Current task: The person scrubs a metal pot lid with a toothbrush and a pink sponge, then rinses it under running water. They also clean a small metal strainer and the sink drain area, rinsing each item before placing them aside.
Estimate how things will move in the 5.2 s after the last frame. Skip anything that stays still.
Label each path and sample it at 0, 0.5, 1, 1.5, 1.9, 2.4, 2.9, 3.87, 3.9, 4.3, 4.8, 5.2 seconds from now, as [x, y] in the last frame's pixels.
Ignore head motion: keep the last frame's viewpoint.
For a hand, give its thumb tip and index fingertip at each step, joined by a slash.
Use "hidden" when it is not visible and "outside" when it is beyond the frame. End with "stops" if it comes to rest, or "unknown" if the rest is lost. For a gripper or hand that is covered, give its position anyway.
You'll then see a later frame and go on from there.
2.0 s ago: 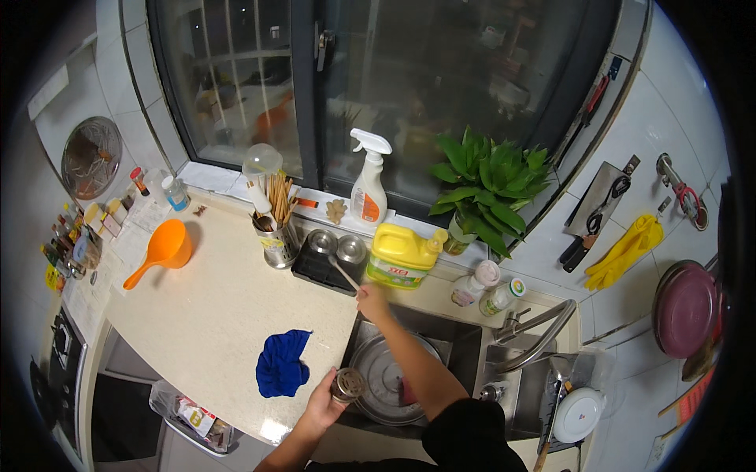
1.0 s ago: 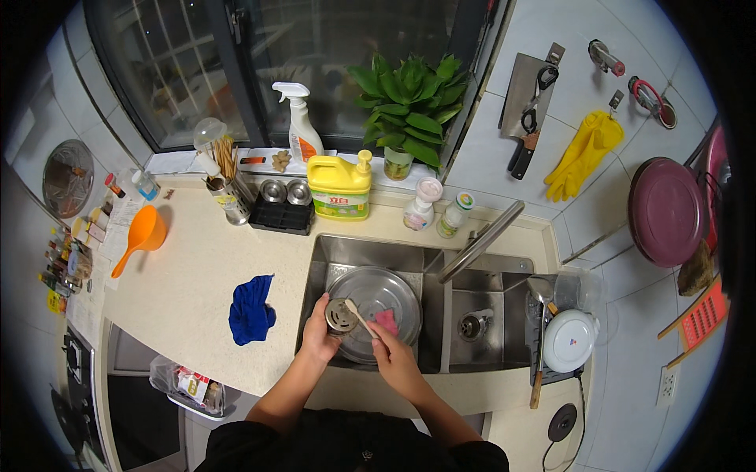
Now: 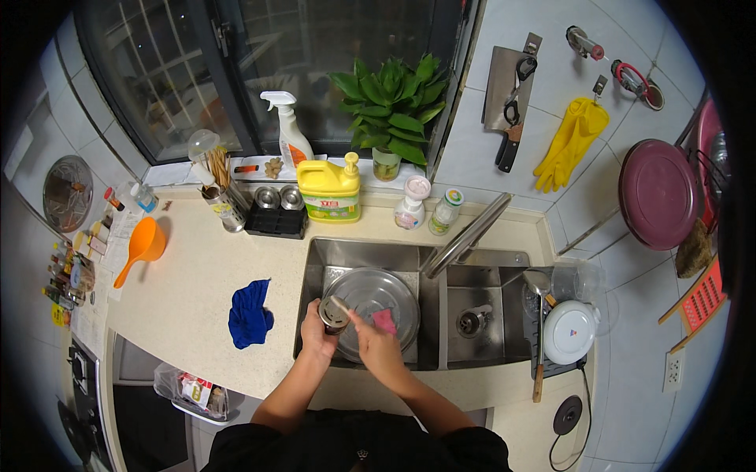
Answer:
small metal sink strainer: [333, 313] [325, 304] [333, 302] [339, 303] [343, 291] [340, 303] [346, 301] [341, 287] [342, 287] [347, 288] [346, 291] [381, 301]
beige toothbrush: [348, 313] [368, 308] [349, 317] [359, 301] [345, 303] [357, 306] [359, 304] [369, 307] [370, 308] [377, 305] [388, 291] [398, 274]
left hand: [313, 299]/[329, 297] [308, 291]/[323, 288] [315, 296]/[330, 289] [316, 293]/[332, 288] [320, 284]/[334, 281] [326, 289]/[335, 291] [325, 288]/[337, 288] [352, 304]/[351, 308] [353, 306]/[351, 310] [355, 314]/[353, 310] [352, 319]/[356, 311] [362, 336]/[373, 318]
right hand: [361, 332]/[353, 312] [375, 331]/[370, 310] [367, 338]/[356, 317] [377, 322]/[367, 302] [373, 327]/[354, 306] [380, 326]/[367, 306] [385, 328]/[371, 308] [388, 332]/[379, 307] [389, 332]/[379, 308] [398, 330]/[388, 305] [405, 318]/[399, 295] [388, 305]/[389, 295]

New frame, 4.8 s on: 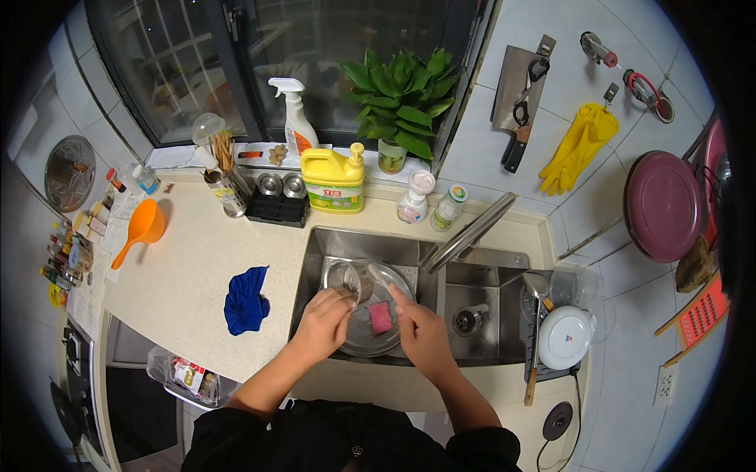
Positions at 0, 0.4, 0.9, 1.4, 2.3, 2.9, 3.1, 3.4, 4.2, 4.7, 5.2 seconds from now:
small metal sink strainer: [344, 282] [379, 294] [338, 295] [338, 301] [333, 296] [330, 281] [332, 279] [337, 285] [324, 282] [324, 275] [331, 287]
beige toothbrush: [386, 284] [397, 267] [377, 278] [363, 289] [369, 282] [350, 300] [362, 270] [367, 273] [347, 292] [348, 302] [352, 293]
left hand: [348, 311]/[353, 303] [357, 328]/[369, 311] [309, 279]/[347, 274] [318, 270]/[353, 288] [315, 265]/[347, 282] [308, 259]/[327, 255] [309, 254]/[330, 253] [320, 260]/[339, 264] [298, 256]/[326, 255] [299, 253]/[327, 254] [313, 261]/[340, 267]
right hand: [402, 312]/[397, 289] [386, 299]/[386, 288] [375, 303]/[376, 284] [425, 297]/[386, 285] [400, 300]/[364, 281] [396, 323]/[362, 299] [401, 296]/[369, 273] [399, 297]/[374, 276] [380, 312]/[356, 286] [390, 319]/[362, 300] [381, 318]/[359, 287]

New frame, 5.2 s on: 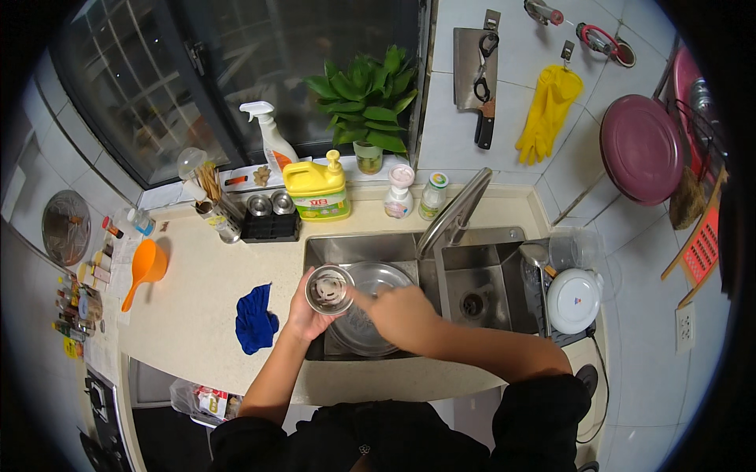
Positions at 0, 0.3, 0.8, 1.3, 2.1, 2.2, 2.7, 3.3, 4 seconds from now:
beige toothbrush: [348, 291] [351, 283] [353, 293] [334, 292] [338, 290] [330, 294] [346, 293] [345, 287] [362, 280]
left hand: [309, 269]/[335, 270] [304, 265]/[327, 259] [319, 266]/[341, 266] [296, 261]/[320, 252] [305, 253]/[325, 254] [302, 255]/[322, 255] [303, 260]/[338, 262] [309, 259]/[334, 255] [339, 270]/[358, 285]
right hand: [380, 310]/[354, 284] [383, 315]/[360, 288] [384, 308]/[366, 285] [366, 314]/[346, 293] [371, 312]/[350, 288] [356, 318]/[333, 291] [377, 313]/[354, 291] [374, 316]/[363, 289] [385, 298]/[373, 282]

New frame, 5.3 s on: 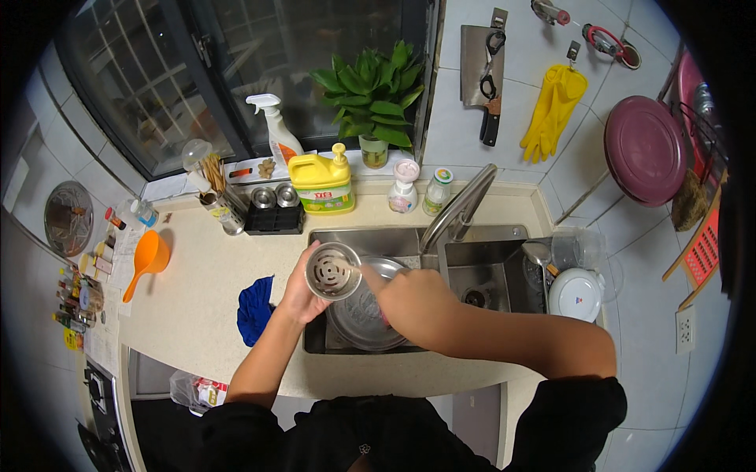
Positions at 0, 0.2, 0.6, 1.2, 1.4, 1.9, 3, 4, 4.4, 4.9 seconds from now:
small metal sink strainer: [333, 271] [332, 264] [332, 262] [328, 258] [327, 258] [327, 268] [338, 283] [329, 277] [326, 271] [316, 267]
beige toothbrush: [357, 268] [340, 269] [345, 257] [347, 253] [347, 255] [354, 258] [350, 266] [343, 272] [336, 266] [359, 259]
left hand: [314, 244]/[342, 250] [306, 247]/[333, 243] [307, 255]/[327, 243] [299, 248]/[328, 239] [299, 246]/[327, 239] [294, 248]/[325, 245] [302, 261]/[336, 260] [302, 257]/[328, 254] [296, 259]/[318, 247] [292, 259]/[325, 248]
right hand: [392, 306]/[374, 270] [375, 300]/[356, 264] [370, 298]/[353, 264] [380, 297]/[364, 257] [380, 284]/[367, 258] [394, 272]/[370, 259] [400, 280]/[362, 262] [381, 306]/[352, 273] [375, 302]/[346, 270] [381, 284]/[369, 264]

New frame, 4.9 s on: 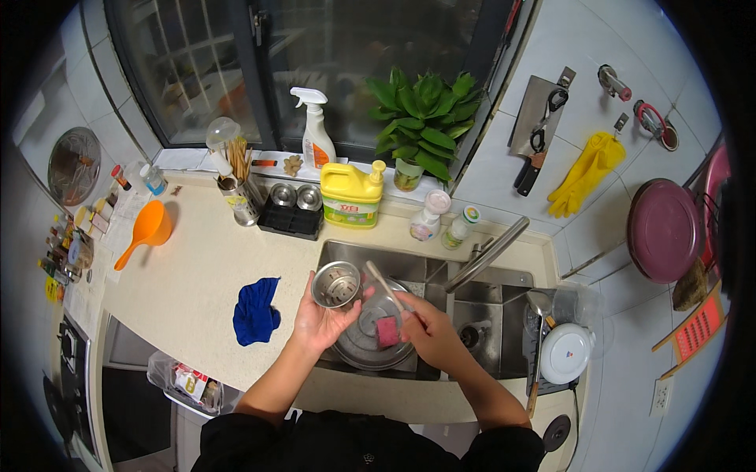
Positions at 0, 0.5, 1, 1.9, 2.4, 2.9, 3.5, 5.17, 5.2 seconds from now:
small metal sink strainer: [337, 286] [357, 311] [350, 319] [352, 333] [341, 327] [348, 326] [352, 324] hidden hidden
beige toothbrush: [386, 288] [383, 300] [435, 348] hidden hidden hidden hidden hidden hidden
left hand: [312, 271]/[350, 267] [338, 279]/[372, 299] [343, 313]/[357, 315] [350, 333]/[353, 330] [340, 331]/[342, 326] [347, 326]/[346, 325] [348, 319]/[352, 319] stops
right hand: [405, 317]/[395, 295] [421, 321]/[400, 296] [448, 362]/[442, 351] [452, 360]/[451, 360] [449, 354]/[449, 353] [453, 363]/[452, 363] [478, 351]/[476, 345] [440, 358]/[447, 357] [439, 357]/[446, 355]

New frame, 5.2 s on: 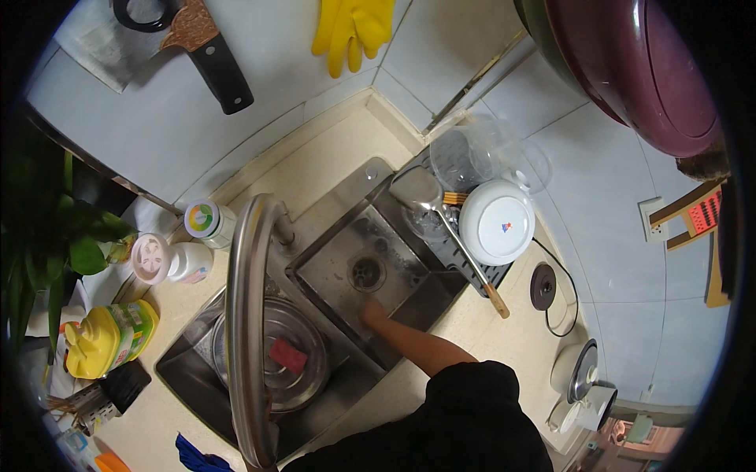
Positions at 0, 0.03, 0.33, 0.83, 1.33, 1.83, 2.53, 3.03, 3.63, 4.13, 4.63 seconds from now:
left hand: [246, 399]/[251, 391] [245, 399]/[249, 391] [260, 407]/[255, 402] [251, 404]/[249, 399] [238, 402]/[249, 394] [239, 401]/[246, 392] [246, 405]/[248, 397] [242, 402]/[247, 393] stops
right hand: [361, 304]/[367, 293] [359, 303]/[364, 292] [369, 306]/[370, 294] [380, 293]/[378, 289] [381, 277]/[383, 277] [370, 271]/[375, 268] [374, 288]/[376, 288] [380, 275]/[381, 275] [377, 268]/[378, 270] [373, 280]/[376, 281] [369, 280]/[371, 278]

